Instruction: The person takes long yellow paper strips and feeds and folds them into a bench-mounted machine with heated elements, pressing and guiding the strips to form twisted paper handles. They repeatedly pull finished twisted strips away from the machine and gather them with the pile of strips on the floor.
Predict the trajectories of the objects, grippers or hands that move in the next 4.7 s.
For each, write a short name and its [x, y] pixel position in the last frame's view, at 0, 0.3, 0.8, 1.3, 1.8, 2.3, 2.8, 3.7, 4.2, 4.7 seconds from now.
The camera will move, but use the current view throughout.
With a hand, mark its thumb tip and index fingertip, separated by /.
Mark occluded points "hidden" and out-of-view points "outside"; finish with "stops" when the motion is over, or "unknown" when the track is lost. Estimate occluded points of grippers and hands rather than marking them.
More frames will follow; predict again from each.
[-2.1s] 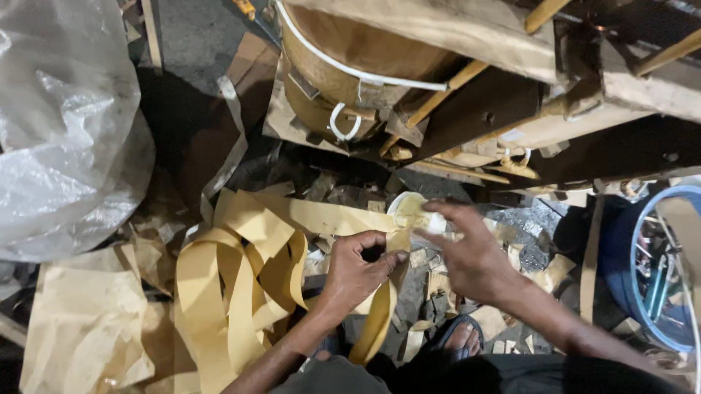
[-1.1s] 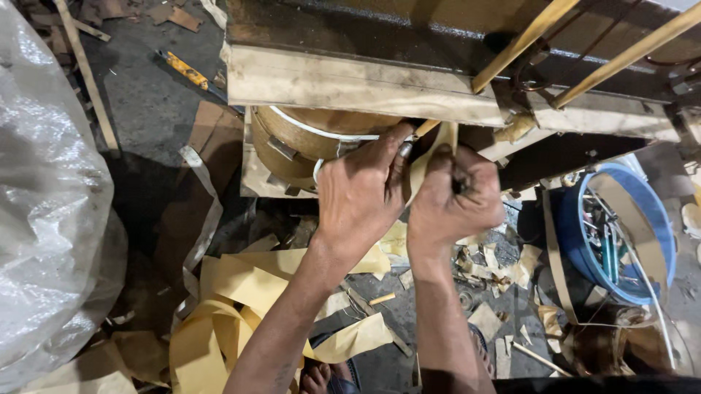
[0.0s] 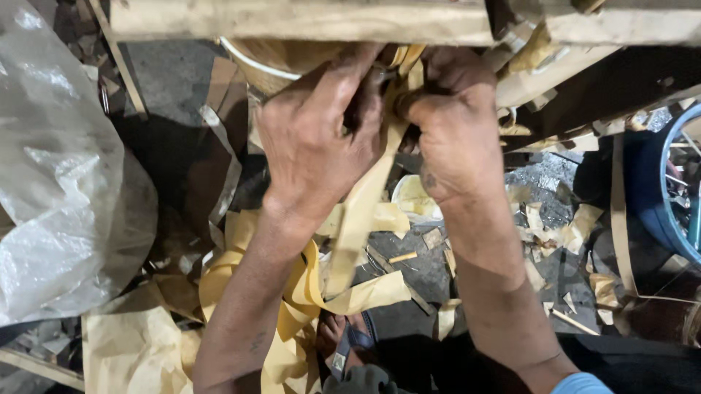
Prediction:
yellow paper strip: [367, 197] [374, 201] [451, 123] [442, 67] [335, 159] [352, 167] [356, 51] [424, 62] [423, 81] [423, 96]
left hand: [374, 88]/[370, 49] [389, 59]/[387, 38] [425, 104]/[412, 99] [413, 79]/[405, 50] [410, 83]/[403, 69] [389, 116]/[387, 72] [409, 102]/[408, 51] [397, 87]/[401, 43] [401, 72]/[401, 45] [355, 112]/[365, 66]
right hand: [408, 107]/[417, 69] [412, 111]/[415, 67] [452, 64]/[439, 62] [454, 69]/[456, 45] [439, 73]/[430, 57] [420, 38]/[430, 70] [446, 68]/[440, 54] [463, 91]/[458, 123] [424, 116]/[448, 83] [420, 142]/[447, 141]

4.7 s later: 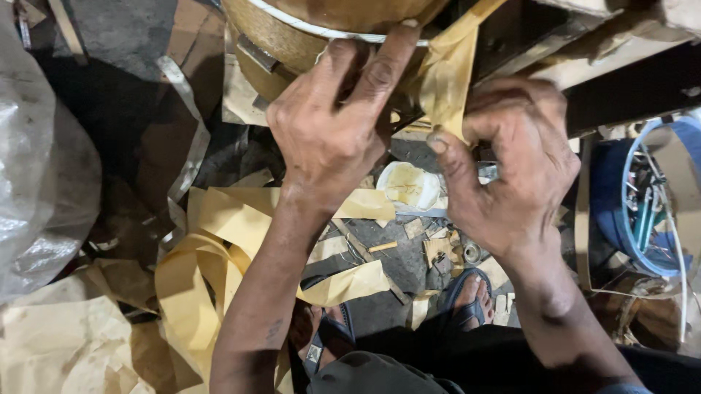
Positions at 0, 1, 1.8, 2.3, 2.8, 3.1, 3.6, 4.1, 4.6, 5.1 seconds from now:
yellow paper strip: [449, 82] [418, 58] [342, 123] [358, 104] [371, 76] [444, 62] [448, 75] [470, 106] [448, 82] [385, 125]
left hand: [367, 90]/[399, 35] [402, 57]/[395, 52] [416, 98]/[402, 74] [427, 108]/[426, 50] [437, 96]/[443, 4] [421, 111]/[417, 29] [379, 55]/[382, 21] [404, 49]/[411, 5] [429, 54]/[407, 14] [436, 62]/[415, 34]
right hand: [439, 134]/[468, 136] [441, 99]/[443, 94] [429, 32]/[441, 25] [455, 64]/[458, 48] [471, 79]/[479, 72] [469, 71]/[467, 64] [452, 123]/[493, 101] [476, 126]/[494, 110] [538, 51]/[528, 68] [513, 135]/[517, 95]

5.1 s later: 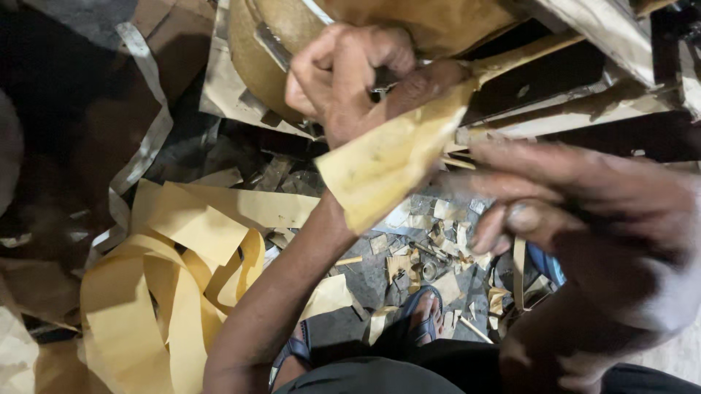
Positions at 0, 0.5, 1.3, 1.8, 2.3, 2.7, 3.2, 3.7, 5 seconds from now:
yellow paper strip: [394, 153] [403, 65] [509, 62] [517, 64] hidden hidden hidden [428, 113] [386, 121]
left hand: [451, 102]/[441, 74] [430, 74]/[379, 34] [453, 92]/[473, 85] [434, 74]/[453, 75] [404, 119]/[393, 109] [429, 129]/[421, 137] [441, 135]/[424, 137] [410, 176]/[395, 162] [358, 189]/[362, 170]
right hand: [511, 181]/[515, 145] [479, 63]/[518, 51] [493, 111]/[549, 71] [460, 127]/[495, 77] [465, 133]/[461, 124] [463, 138]/[454, 128] [491, 151]/[487, 136] [434, 134]/[434, 114] [373, 186]/[375, 170]

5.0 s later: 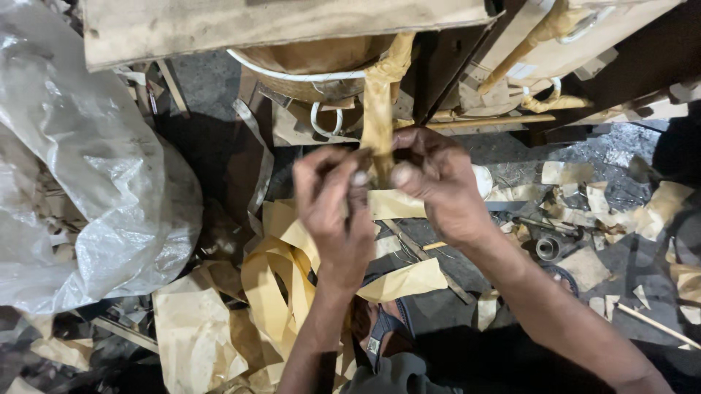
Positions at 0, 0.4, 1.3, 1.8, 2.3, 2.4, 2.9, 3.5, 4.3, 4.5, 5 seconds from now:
yellow paper strip: [379, 109] [394, 112] [392, 124] [420, 103] [425, 117] [433, 121] [466, 80] [447, 80] [366, 68] [367, 66] [358, 73]
left hand: [364, 177]/[361, 160] [389, 137]/[376, 122] [403, 154]/[399, 160] [418, 118]/[417, 121] [366, 89]/[368, 61] [371, 85]/[372, 55] [377, 83]/[377, 51] [373, 92]/[373, 72] [319, 101]/[318, 93] [316, 103]/[311, 95] [308, 119]/[297, 109]
right hand: [389, 170]/[394, 154] [418, 156]/[435, 154] [431, 155]/[436, 127] [393, 101]/[412, 63] [400, 90]/[410, 75] [406, 88]/[414, 76] [381, 143]/[412, 87] [340, 158]/[413, 62] [406, 84]/[402, 100] [402, 93]/[387, 90] [381, 107]/[355, 58]

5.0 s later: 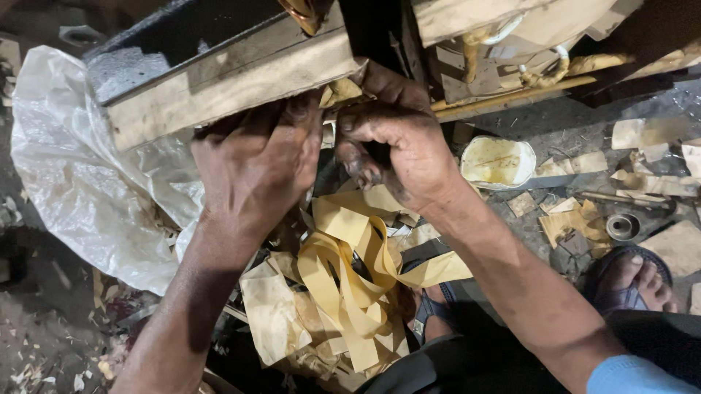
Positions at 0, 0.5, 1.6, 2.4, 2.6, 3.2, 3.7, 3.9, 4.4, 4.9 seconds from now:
yellow paper strip: [342, 92] [332, 112] [396, 104] [381, 101] [381, 101] [386, 79] [389, 166] [360, 73] [351, 84] [356, 83]
left hand: [312, 137]/[301, 130] [325, 149]/[323, 166] [346, 106]/[345, 86] [346, 85]/[339, 63] [350, 84]/[340, 63] [369, 85]/[343, 47] [373, 53]/[351, 46] [355, 90]/[346, 70] [335, 115]/[311, 156] [333, 95]/[333, 126]
right hand: [355, 125]/[327, 85] [358, 130]/[363, 71] [431, 150]/[442, 130] [468, 180]/[499, 167] [430, 171]/[453, 135] [433, 87]/[450, 95] [376, 152]/[405, 85] [357, 150]/[381, 63] [349, 151]/[345, 71] [356, 141]/[360, 67]

